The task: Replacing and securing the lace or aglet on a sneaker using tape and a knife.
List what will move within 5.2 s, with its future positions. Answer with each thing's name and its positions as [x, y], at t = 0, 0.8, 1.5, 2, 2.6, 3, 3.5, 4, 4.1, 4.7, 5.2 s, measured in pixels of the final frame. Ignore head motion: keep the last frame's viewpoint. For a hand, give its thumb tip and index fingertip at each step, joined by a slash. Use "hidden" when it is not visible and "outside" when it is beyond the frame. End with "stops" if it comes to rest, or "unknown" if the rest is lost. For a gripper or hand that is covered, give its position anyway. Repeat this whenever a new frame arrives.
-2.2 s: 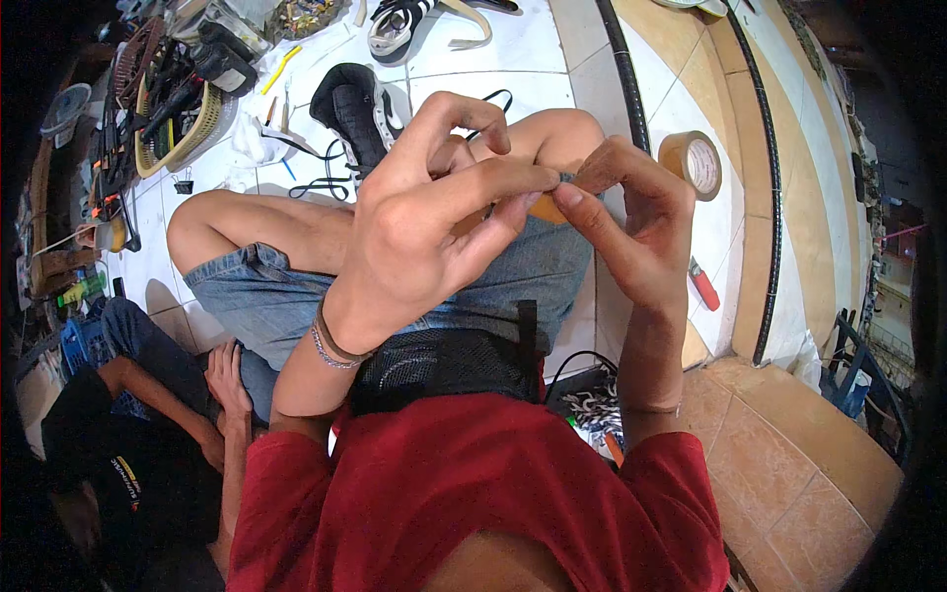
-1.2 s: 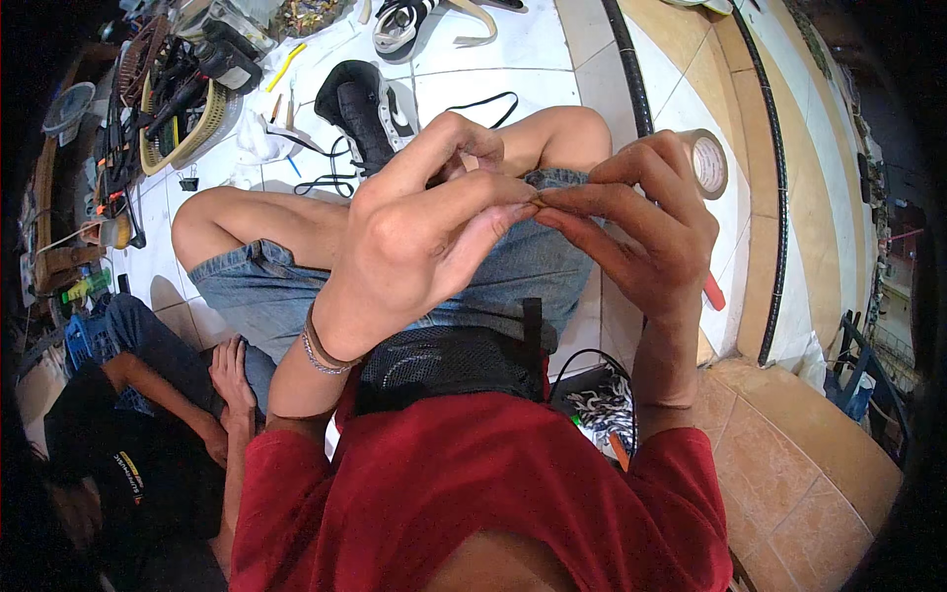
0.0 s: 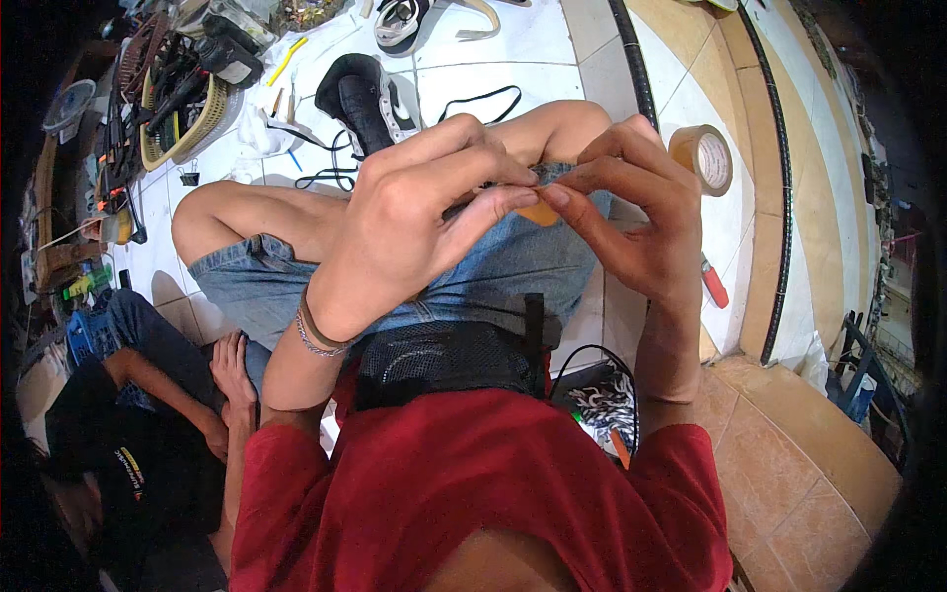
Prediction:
piece of brown tape: [539, 212] [517, 210] [506, 210] [492, 186] [509, 199] [502, 155] [509, 180] [502, 163] [500, 162] [487, 203] [509, 176]
black shoelace: [496, 92] [493, 95] [477, 96] [475, 95] [477, 96] [479, 95] stops
left hand: [510, 201]/[510, 181] [505, 195]/[510, 181] [494, 193]/[493, 176] [495, 192]/[491, 175] [491, 197]/[491, 178] [489, 198]/[487, 179] [487, 176]/[479, 169] stops
right hand: [550, 201]/[566, 184] [547, 200]/[559, 180] [532, 201]/[540, 180] [534, 199]/[536, 178] [530, 198]/[533, 180] [524, 197]/[529, 178] [510, 191]/[523, 170] [521, 189]/[524, 169] [518, 189]/[522, 169] [515, 194]/[520, 169] [524, 189]/[526, 165]

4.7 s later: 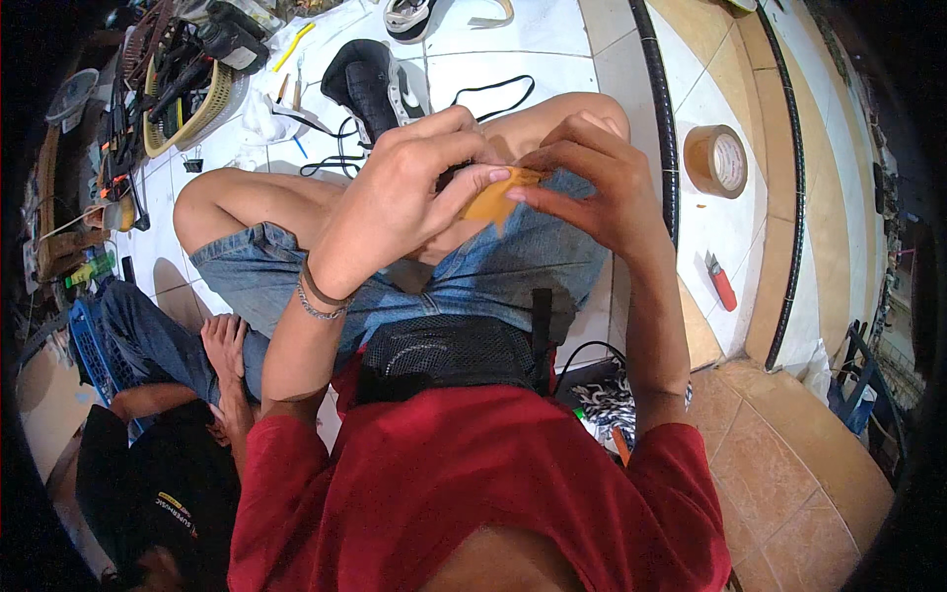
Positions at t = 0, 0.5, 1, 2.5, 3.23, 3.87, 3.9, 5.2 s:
piece of brown tape: [499, 197] [522, 169] [520, 172] [513, 189] [507, 168] [506, 189] [504, 187] [486, 170]
right hand: [527, 188]/[533, 163] [537, 184]/[540, 158] [528, 186]/[534, 164] [523, 188]/[530, 171] [513, 179]/[518, 165] [515, 199]/[520, 184] [514, 198]/[518, 185] [494, 155]/[497, 151]

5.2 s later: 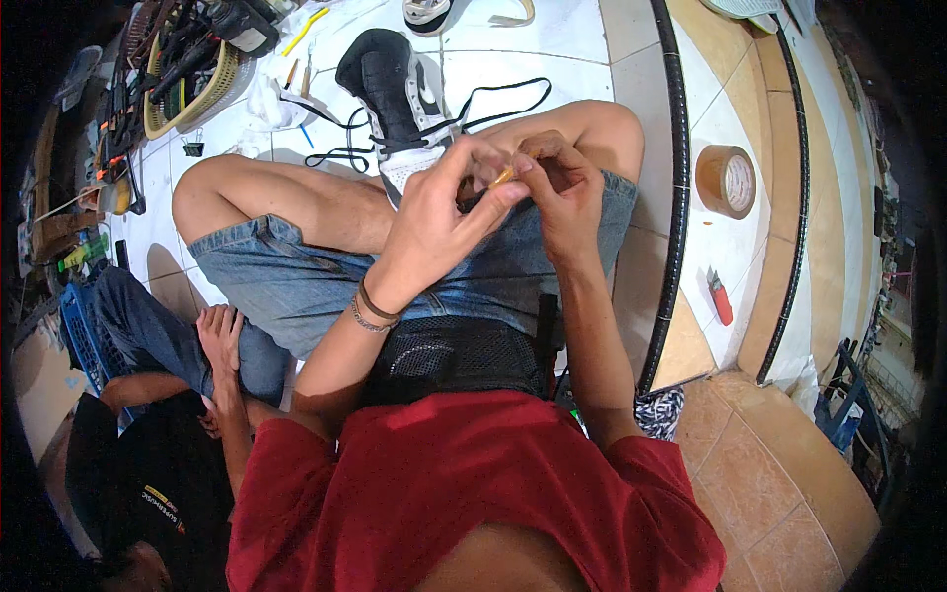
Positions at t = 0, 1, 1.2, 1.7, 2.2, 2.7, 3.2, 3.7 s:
piece of brown tape: [505, 176] [519, 172] [511, 170] [534, 158] [511, 148] [530, 167] [546, 183] hidden
black shoelace: [512, 86] [509, 85] [510, 85] [512, 86] [506, 82] [495, 83] [488, 83] [593, 115]
left hand: [513, 181]/[499, 175] [513, 191]/[508, 200] [509, 187]/[505, 183] [532, 184]/[519, 176] [520, 175]/[506, 174] [535, 188]/[535, 177] [539, 202]/[537, 196] [374, 126]/[361, 116]
right hand: [513, 162]/[515, 158] [518, 171]/[514, 168] [515, 176]/[514, 166] [537, 151]/[537, 149] [516, 147]/[513, 141] [537, 172]/[529, 165] [551, 176]/[545, 176] [874, 216]/[889, 225]

